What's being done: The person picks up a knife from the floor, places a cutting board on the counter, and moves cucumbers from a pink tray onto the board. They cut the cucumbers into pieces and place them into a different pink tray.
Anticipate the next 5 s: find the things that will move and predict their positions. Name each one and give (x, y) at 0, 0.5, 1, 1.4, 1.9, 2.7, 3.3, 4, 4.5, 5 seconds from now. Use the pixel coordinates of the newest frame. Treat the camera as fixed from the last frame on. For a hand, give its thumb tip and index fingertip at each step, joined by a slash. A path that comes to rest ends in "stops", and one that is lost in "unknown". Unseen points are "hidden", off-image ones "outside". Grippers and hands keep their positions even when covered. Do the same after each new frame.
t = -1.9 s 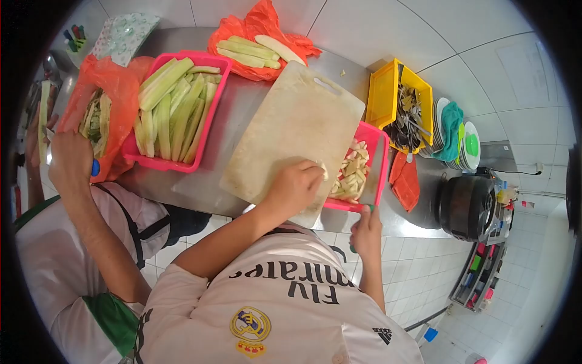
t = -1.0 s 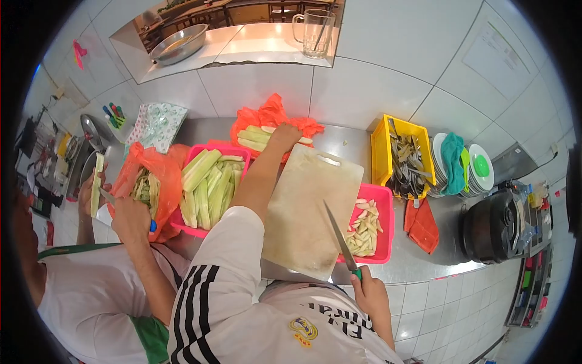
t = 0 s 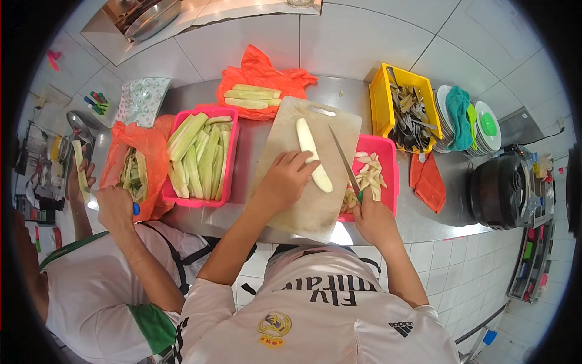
green-handled knife: (346, 167) (346, 167) (346, 158) (346, 157) (347, 161) (335, 142) (330, 145) (336, 164) (371, 200) (342, 148)
peeled cucumber strip: (312, 157) (319, 155) (326, 170) (323, 176) (323, 176) (322, 178) (322, 181) (323, 185) (322, 186) (321, 171)
left hand: (309, 181)/(319, 161) (323, 153)/(300, 130) (316, 199)/(319, 180) (311, 205)/(315, 190) (310, 208)/(313, 193) (309, 206)/(314, 191) (308, 206)/(315, 192) (310, 206)/(317, 193) (316, 199)/(318, 188) (315, 194)/(313, 179)
right hand: (356, 204)/(366, 199) (353, 207)/(365, 203) (357, 194)/(366, 195) (360, 187)/(372, 188) (363, 194)/(377, 197) (348, 173)/(360, 178) (344, 182)/(356, 185) (342, 196)/(355, 201) (366, 222)/(362, 229) (352, 180)/(362, 182)

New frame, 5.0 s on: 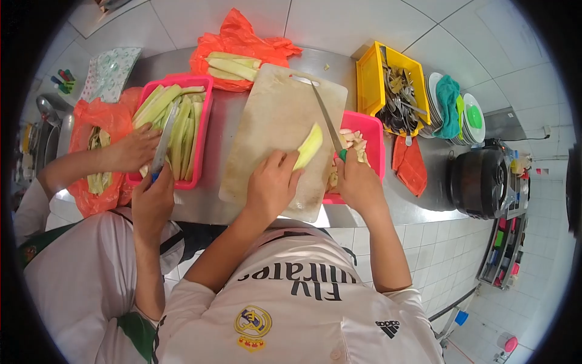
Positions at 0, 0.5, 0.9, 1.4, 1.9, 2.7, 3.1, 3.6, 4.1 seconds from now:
green-handled knife: (330, 126) (332, 134) (332, 133) (322, 115) (318, 122) (319, 144) (314, 150) (313, 154) (305, 149)
peeled cucumber strip: (307, 149) (308, 145) (312, 149) (311, 150) (307, 153) (305, 157) (304, 158) (302, 160) (298, 160)
right hand: (339, 160)/(350, 163) (345, 170)/(358, 176) (346, 172)/(358, 178) (334, 154)/(344, 159) (324, 165)/(337, 169) (321, 175)/(332, 181) (318, 185)/(326, 195) (317, 191)/(326, 198) (307, 184)/(317, 191)

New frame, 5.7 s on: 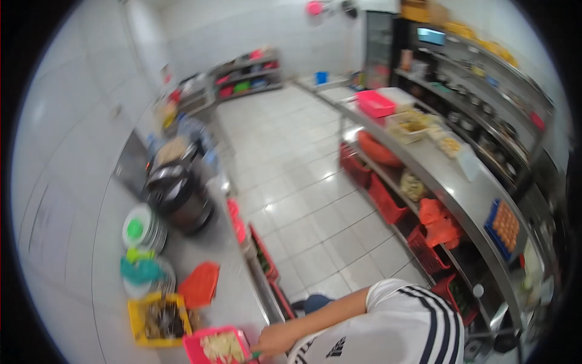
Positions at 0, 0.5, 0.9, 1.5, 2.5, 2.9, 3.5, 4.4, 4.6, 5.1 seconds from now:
green-handled knife: (249, 359) outside outside outside outside outside outside outside outside outside
left hand: outside/(170, 362) outside outside outside stops
right hand: (264, 357)/(257, 350) (239, 357)/(237, 351) (227, 361)/(224, 353) outside/(199, 363) outside outside outside outside outside outside

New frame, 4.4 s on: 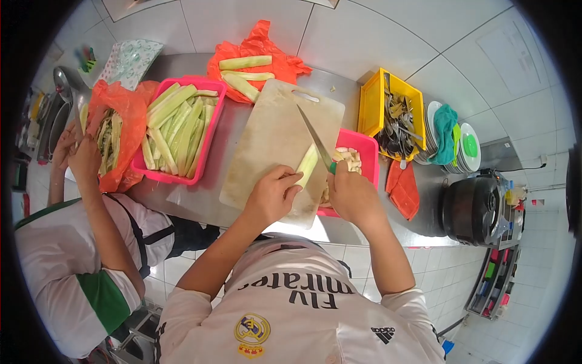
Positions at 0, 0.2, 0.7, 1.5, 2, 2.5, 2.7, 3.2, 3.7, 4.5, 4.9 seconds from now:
green-handled knife: (317, 141) (311, 144) (314, 152) (350, 179) (313, 158) (309, 154) (302, 146) (303, 165) (369, 173) (397, 189) (350, 207)
left hand: (298, 187)/(301, 175) (296, 185)/(298, 175) (294, 185)/(298, 174) (297, 186)/(296, 179) (299, 179)/(301, 173) (296, 179)/(298, 175) (294, 179)/(299, 175) (295, 178)/(298, 174) (330, 169)/(313, 136) (265, 66)/(259, 66) (252, 72)/(243, 72)
right hand: (331, 177)/(343, 176) (320, 182)/(333, 184) (324, 188)/(336, 190) (344, 209)/(345, 214) (319, 195)/(332, 197) (316, 192)/(328, 192) (307, 183)/(319, 183) (306, 205)/(317, 205) (359, 208)/(354, 211) (383, 231)/(382, 234) (355, 245)/(362, 244)

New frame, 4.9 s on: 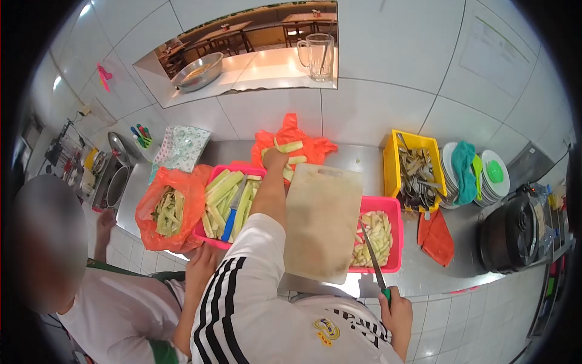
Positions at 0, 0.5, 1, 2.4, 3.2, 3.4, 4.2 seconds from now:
green-handled knife: (375, 262) (362, 222) (341, 208) (331, 205) (339, 220) (330, 205) (344, 207)
peeled cucumber strip: (283, 148) (312, 227) (328, 234) (328, 234) (329, 234) (328, 235) (334, 231)
left hand: (287, 156)/(280, 157) (306, 238)/(302, 227) (329, 256)/(327, 242) (325, 257)/(328, 243) (326, 259)/(329, 243) (325, 259)/(329, 243) (327, 250)/(330, 238)
right hand: (381, 295)/(389, 293) (371, 257)/(374, 248) (353, 235)/(363, 235) (345, 232)/(356, 232) (350, 247)/(362, 247) (340, 230)/(352, 231) (355, 230)/(367, 230)

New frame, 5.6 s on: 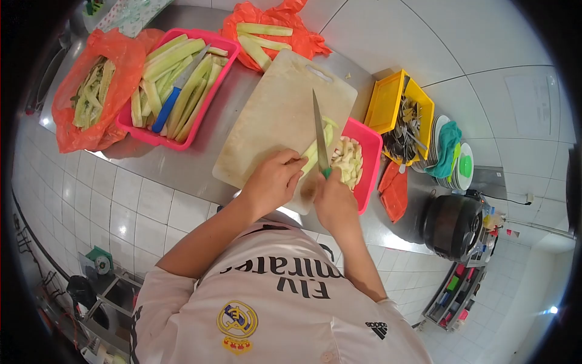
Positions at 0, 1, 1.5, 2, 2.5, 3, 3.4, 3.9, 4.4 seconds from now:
green-handled knife: (321, 136) (338, 144) (320, 134) (323, 139) (325, 143) (320, 138) (321, 142) (317, 154) (315, 152)
left hand: (298, 173)/(305, 162) (302, 174)/(309, 162) (303, 166)/(308, 159) (301, 164)/(308, 158) stops
right hand: (320, 177)/(332, 181) (338, 191)/(341, 190) (325, 172)/(337, 176) unknown

